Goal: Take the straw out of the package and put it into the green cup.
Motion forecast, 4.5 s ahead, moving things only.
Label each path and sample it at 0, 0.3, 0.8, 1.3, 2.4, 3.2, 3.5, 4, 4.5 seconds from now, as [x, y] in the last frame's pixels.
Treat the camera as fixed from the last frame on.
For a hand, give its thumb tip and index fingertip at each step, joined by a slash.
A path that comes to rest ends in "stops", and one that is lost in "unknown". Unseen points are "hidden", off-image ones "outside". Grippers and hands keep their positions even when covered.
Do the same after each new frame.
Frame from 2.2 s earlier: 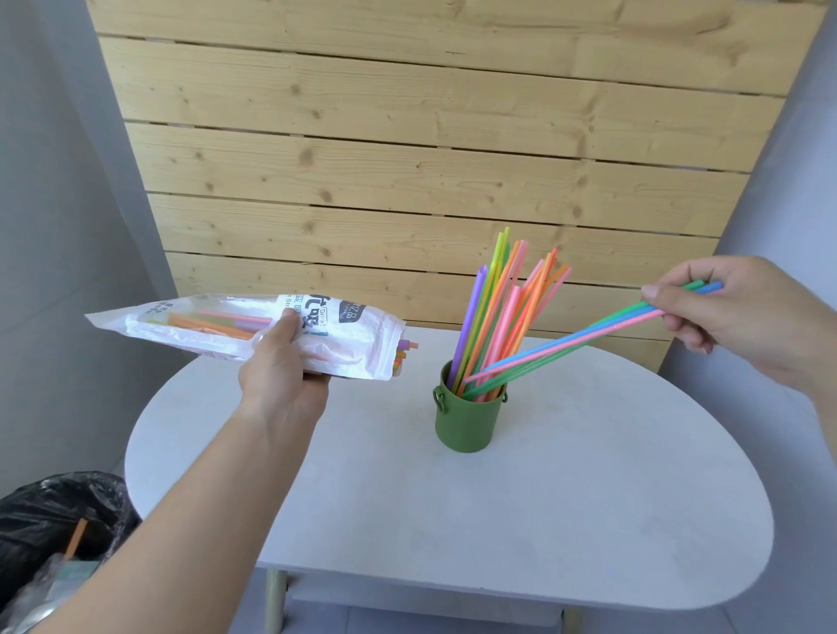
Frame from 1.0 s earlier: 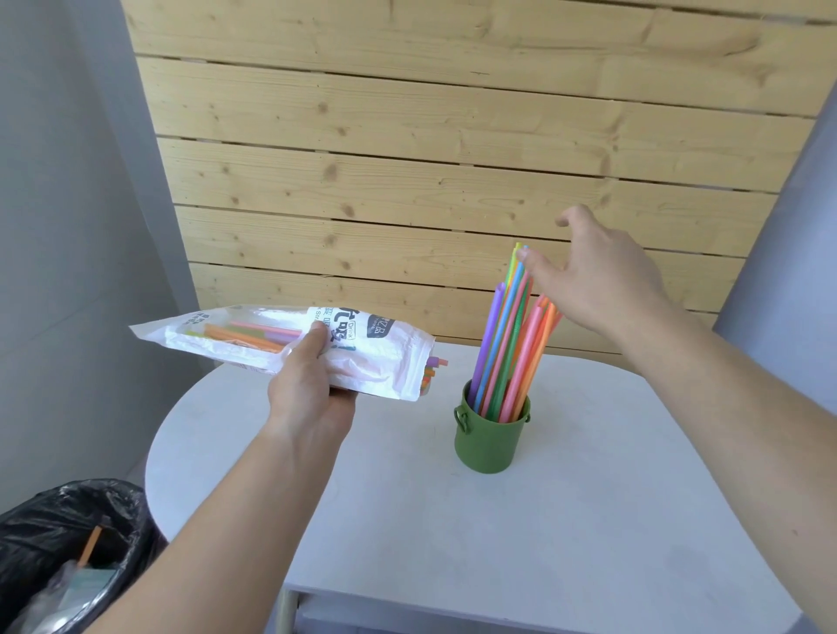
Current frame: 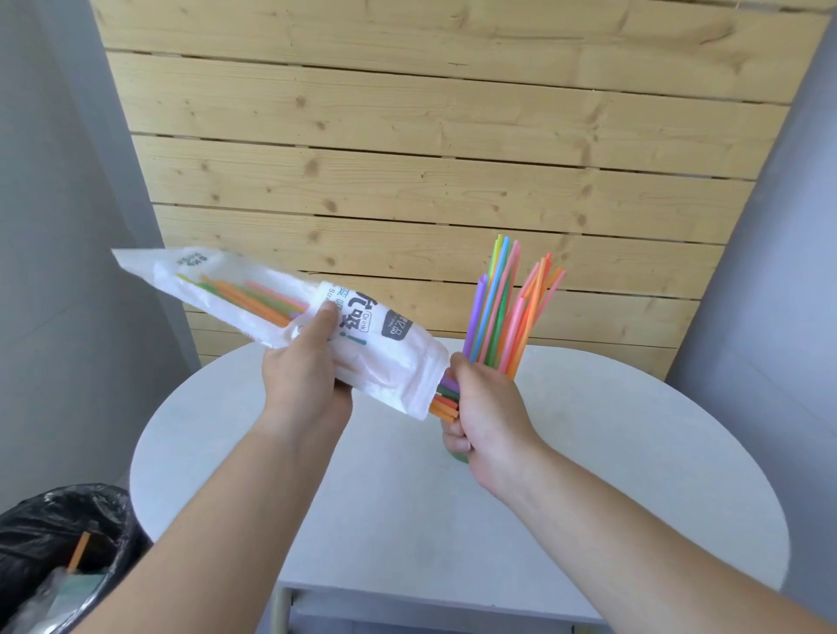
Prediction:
white plastic straw package: [290, 324] [298, 350] [291, 353] [284, 353] [287, 352] [285, 355] [282, 350] [275, 334] [277, 337]
bunch of purple, yellow and pink straws: [360, 340] [360, 359] [373, 360] [434, 345] [585, 343] [498, 338] stops
left hand: [343, 309]/[343, 308] [337, 329]/[342, 329] [332, 332]/[335, 332] [328, 333]/[328, 330] [331, 332]/[333, 332] [328, 336]/[330, 335] [324, 328]/[329, 327] [323, 314]/[327, 312] [321, 316]/[321, 315]
right hand: [453, 362]/[455, 386] [446, 345]/[455, 381] [455, 341]/[463, 371] [507, 318]/[515, 338] [613, 288]/[630, 308] [491, 289]/[532, 263] [521, 266]/[539, 312] [436, 360]/[435, 384] [446, 354]/[449, 376]

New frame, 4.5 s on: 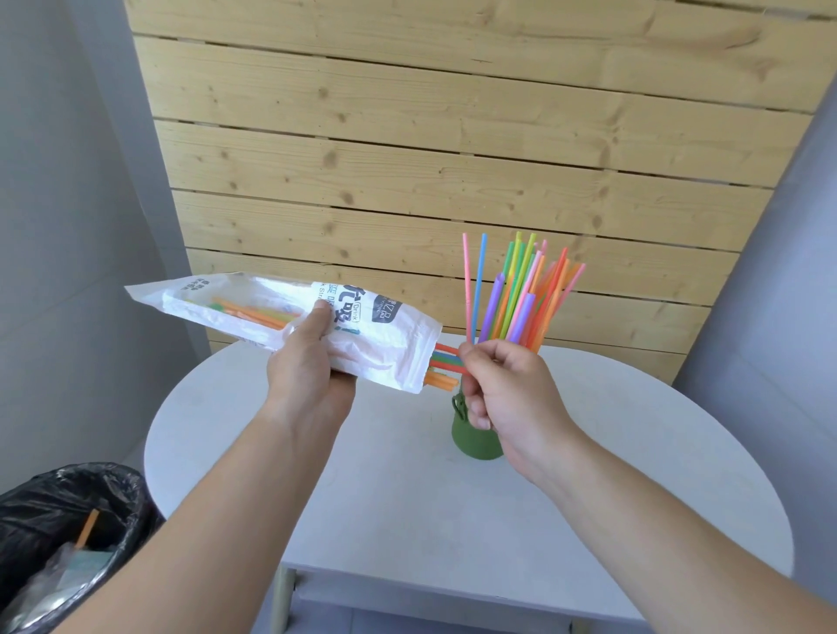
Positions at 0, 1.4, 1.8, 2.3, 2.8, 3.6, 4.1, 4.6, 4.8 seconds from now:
bunch of red, blue and yellow straws: [366, 342] [401, 353] [424, 350] [542, 335] [607, 355] [542, 323] [498, 315] [492, 319] [492, 319]
right hand: [461, 348]/[464, 370] [474, 349]/[475, 364] [492, 352]/[491, 357] [609, 324]/[605, 331] [671, 338]/[669, 343] [541, 265]/[562, 264] [499, 267]/[518, 240] [520, 237]/[534, 224] [497, 289]/[495, 336]

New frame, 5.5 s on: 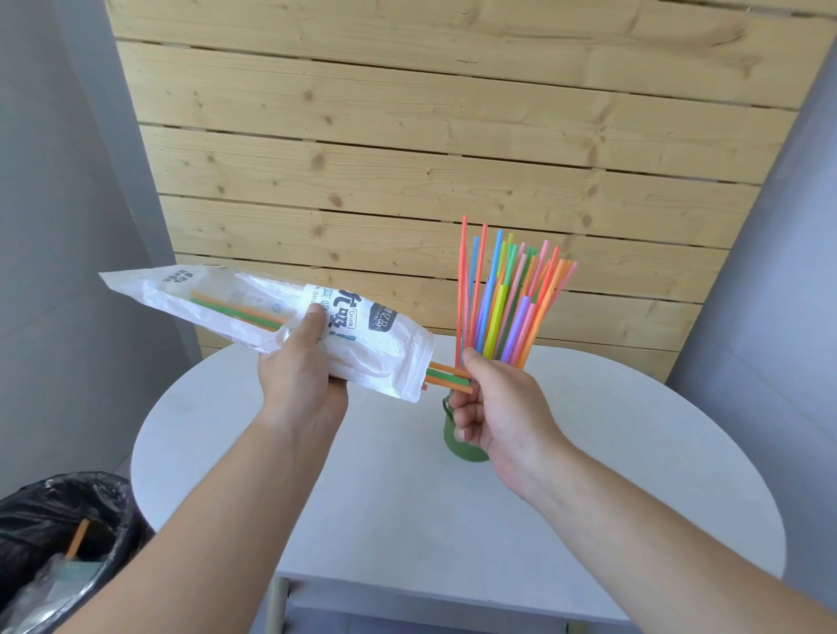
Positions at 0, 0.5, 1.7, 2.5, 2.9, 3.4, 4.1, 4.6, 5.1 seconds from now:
white plastic straw package: [279, 324] [285, 328] [260, 332] [268, 334] [271, 335] [273, 335] [282, 306] [301, 271] [281, 321]
bunch of orange and green straws: [333, 340] [341, 344] [574, 331] [585, 330] [517, 324] [493, 325] [494, 318] stops
bunch of orange, green, pink and yellow straws: hidden hidden hidden hidden hidden hidden [309, 322] [344, 313] [342, 344]
left hand: [331, 309]/[325, 309] [334, 310]/[331, 309] [308, 311]/[310, 310] [317, 313]/[316, 313] [317, 315]/[318, 314] [317, 314]/[321, 315] [329, 291]/[333, 292] [363, 284]/[355, 273] [331, 306]/[331, 304]
right hand: [459, 354]/[452, 376] [448, 360]/[441, 377] [649, 298]/[648, 310] [632, 283]/[636, 291] [528, 272]/[539, 272] [484, 278]/[491, 265] [488, 315]/[445, 370] [455, 363]/[428, 391] [458, 352]/[457, 381]

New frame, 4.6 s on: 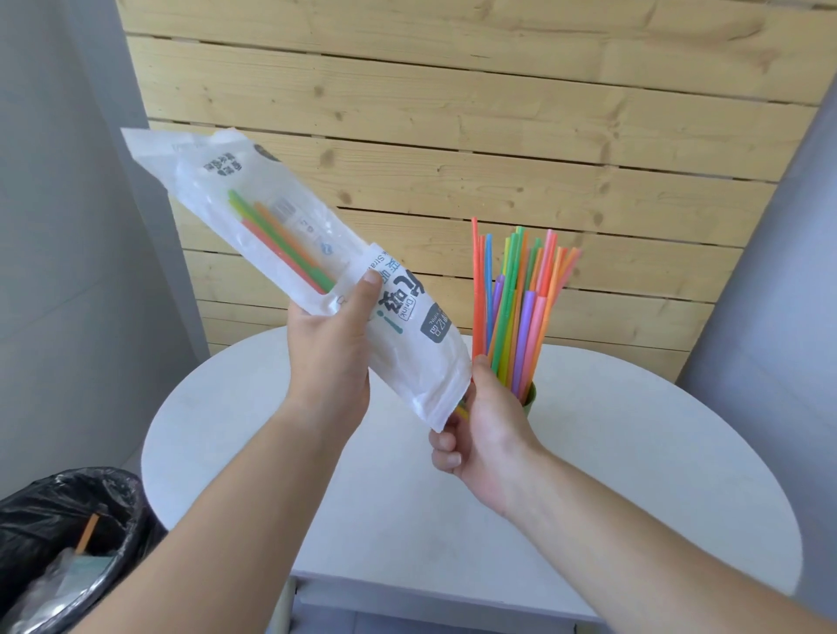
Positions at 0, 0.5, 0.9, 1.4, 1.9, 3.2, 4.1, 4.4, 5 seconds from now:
white plastic straw package: [314, 268] [292, 319] [300, 325] [283, 329] [278, 330] [303, 337] stops
bunch of orange, green, pink and yellow straws: [356, 311] [355, 342] [375, 352] [417, 349] [522, 333] [596, 325] [515, 316] stops
left hand: [376, 282]/[367, 271] [342, 304]/[342, 302] [344, 310]/[347, 308] [329, 310]/[332, 308] [326, 310]/[330, 306] [349, 321]/[351, 319] stops
right hand: [467, 363]/[441, 391] [470, 351]/[470, 381] [472, 341]/[469, 372] [497, 327]/[493, 344] [595, 299]/[594, 320] [623, 255]/[644, 275] [497, 252]/[524, 233] [488, 260]/[511, 229] [488, 260]/[509, 246]

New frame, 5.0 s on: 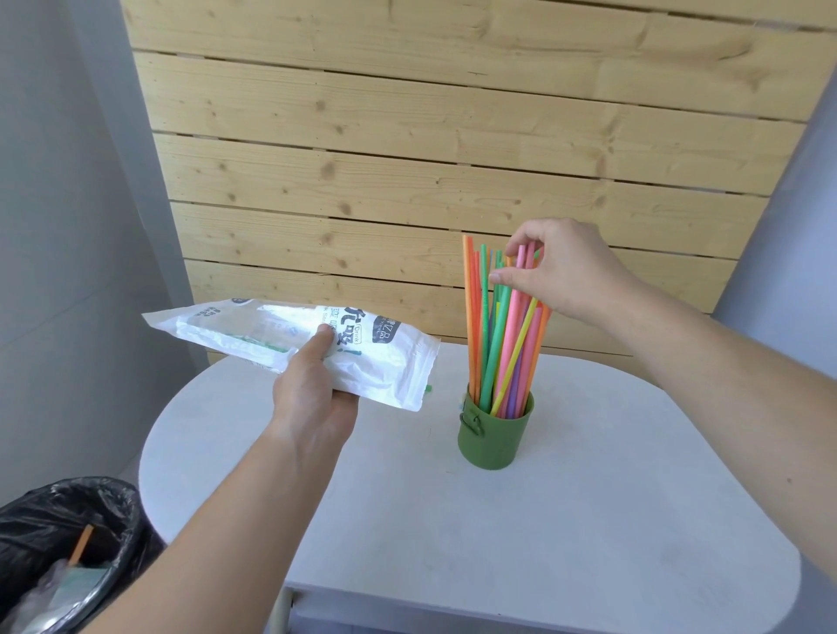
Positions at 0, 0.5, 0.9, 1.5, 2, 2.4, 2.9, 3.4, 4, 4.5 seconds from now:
white plastic straw package: [301, 345] [301, 344] [303, 337] [320, 275] [337, 236] [256, 260] [248, 323] [278, 337] [297, 344] [305, 345]
pair of green and yellow straws: hidden hidden [329, 353] [341, 307] [367, 310] [358, 341] [419, 344] [584, 257] [606, 258] [532, 328]
left hand: [342, 328]/[345, 328] [343, 327]/[345, 326] [340, 317]/[344, 313] [386, 295]/[379, 276] [414, 297]/[397, 269] [340, 277]/[330, 259] [292, 296]/[310, 289] [317, 310]/[328, 305] [337, 318]/[350, 314] [340, 317]/[354, 314]
right hand: [485, 271]/[506, 257] [494, 238]/[517, 213] [565, 277]/[555, 301] [470, 372]/[417, 372] [464, 383]/[407, 398] [450, 365]/[443, 386] [502, 327]/[502, 336] [680, 197]/[677, 217] [659, 160]/[665, 173] [533, 268]/[538, 277]

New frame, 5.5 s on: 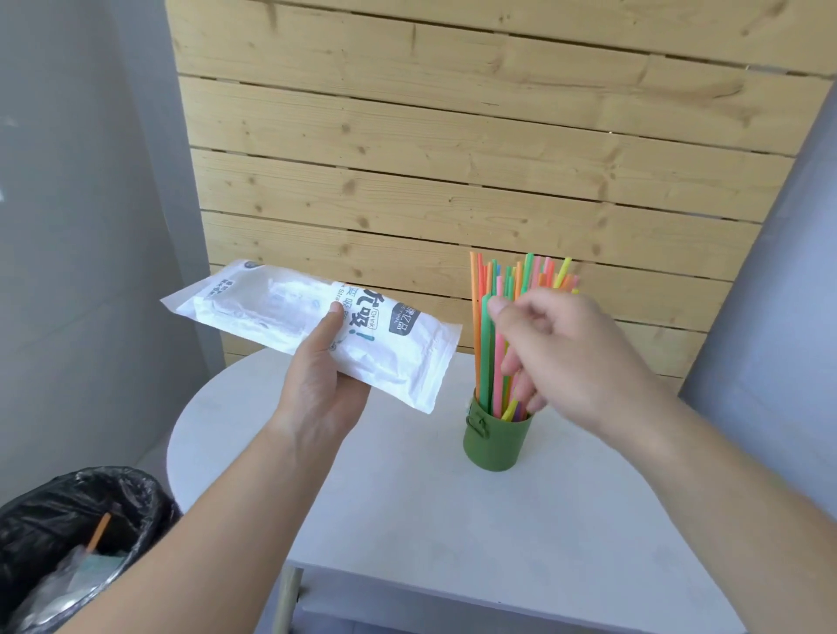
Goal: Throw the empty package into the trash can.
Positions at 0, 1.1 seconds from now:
white plastic straw package: [316, 327] [1, 474]
left hand: [350, 307]/[369, 300] outside/[21, 485]
right hand: [493, 296]/[499, 334] [140, 430]/[142, 452]

